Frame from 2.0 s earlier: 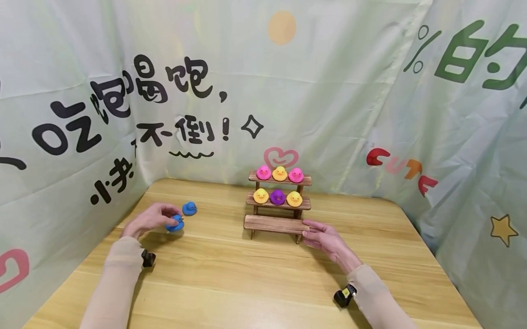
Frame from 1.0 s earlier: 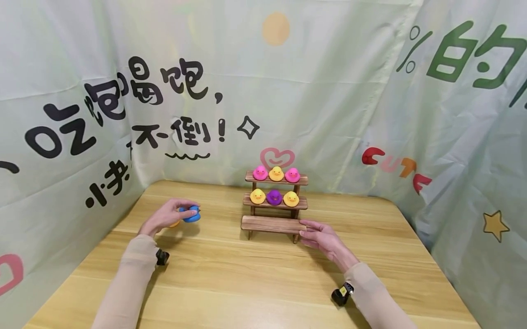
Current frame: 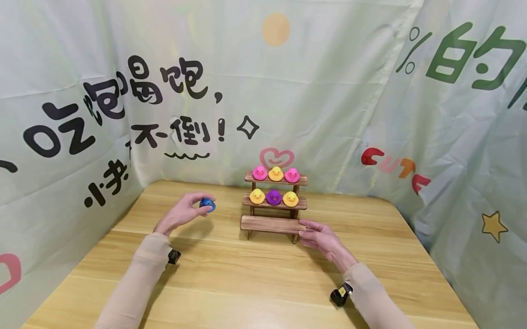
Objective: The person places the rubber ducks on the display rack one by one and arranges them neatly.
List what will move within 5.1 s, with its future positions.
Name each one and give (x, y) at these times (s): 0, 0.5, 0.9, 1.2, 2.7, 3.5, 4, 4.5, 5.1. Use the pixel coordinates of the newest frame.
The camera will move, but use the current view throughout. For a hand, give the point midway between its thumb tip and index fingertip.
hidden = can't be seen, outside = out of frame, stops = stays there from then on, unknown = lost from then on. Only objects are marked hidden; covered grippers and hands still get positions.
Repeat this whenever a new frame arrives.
blue rubber duck: (207, 205) (214, 202) (222, 203) (227, 203) (263, 218) (277, 221) (283, 222) (288, 224) (289, 223)
left hand: (217, 205) (225, 204) (231, 203) (236, 202) (270, 219) (283, 222) (292, 223) (296, 224) (298, 224)

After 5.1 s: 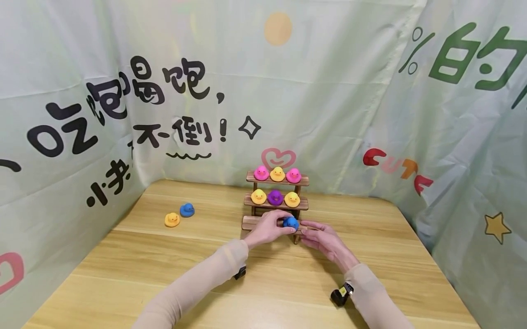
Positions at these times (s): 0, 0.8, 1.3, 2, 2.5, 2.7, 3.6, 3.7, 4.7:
left hand: (300, 225) (298, 225) (289, 224) (274, 223) (253, 219) (243, 215) (199, 208) (194, 208) (180, 217)

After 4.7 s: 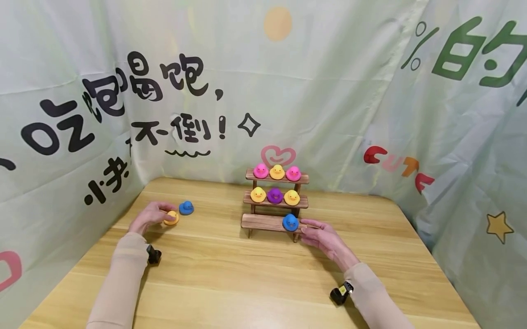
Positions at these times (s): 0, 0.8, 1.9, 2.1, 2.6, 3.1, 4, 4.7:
yellow rubber duck: (170, 218) (179, 218) (211, 208) (216, 208) (228, 212) (243, 217) (262, 221) (272, 221)
left hand: (179, 215) (187, 217) (217, 207) (221, 206) (235, 210) (250, 215) (270, 220) (280, 222)

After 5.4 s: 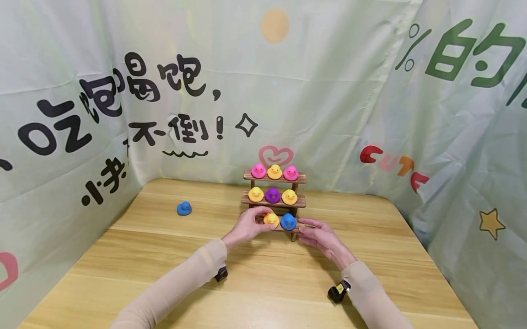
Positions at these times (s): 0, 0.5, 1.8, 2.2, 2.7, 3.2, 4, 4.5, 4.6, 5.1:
blue rubber duck: (184, 208) (184, 208) (184, 208) (184, 208) (185, 209) (186, 210) (201, 208) (210, 207) (211, 208) (220, 209)
left hand: (279, 221) (267, 219) (206, 196) (192, 197) (190, 204) (192, 206) (205, 204) (214, 203) (216, 204) (226, 210)

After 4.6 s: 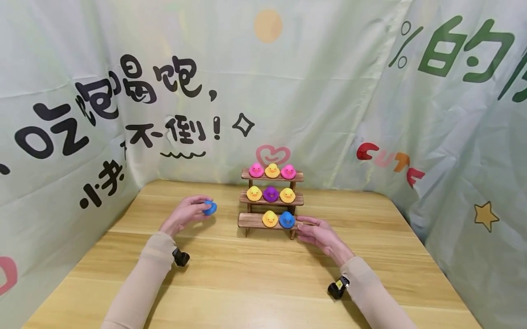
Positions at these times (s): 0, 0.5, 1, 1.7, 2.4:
blue rubber duck: (210, 207) (219, 208) (225, 208) (241, 212) (252, 218)
left hand: (214, 204) (225, 209) (231, 205) (247, 212) (260, 218)

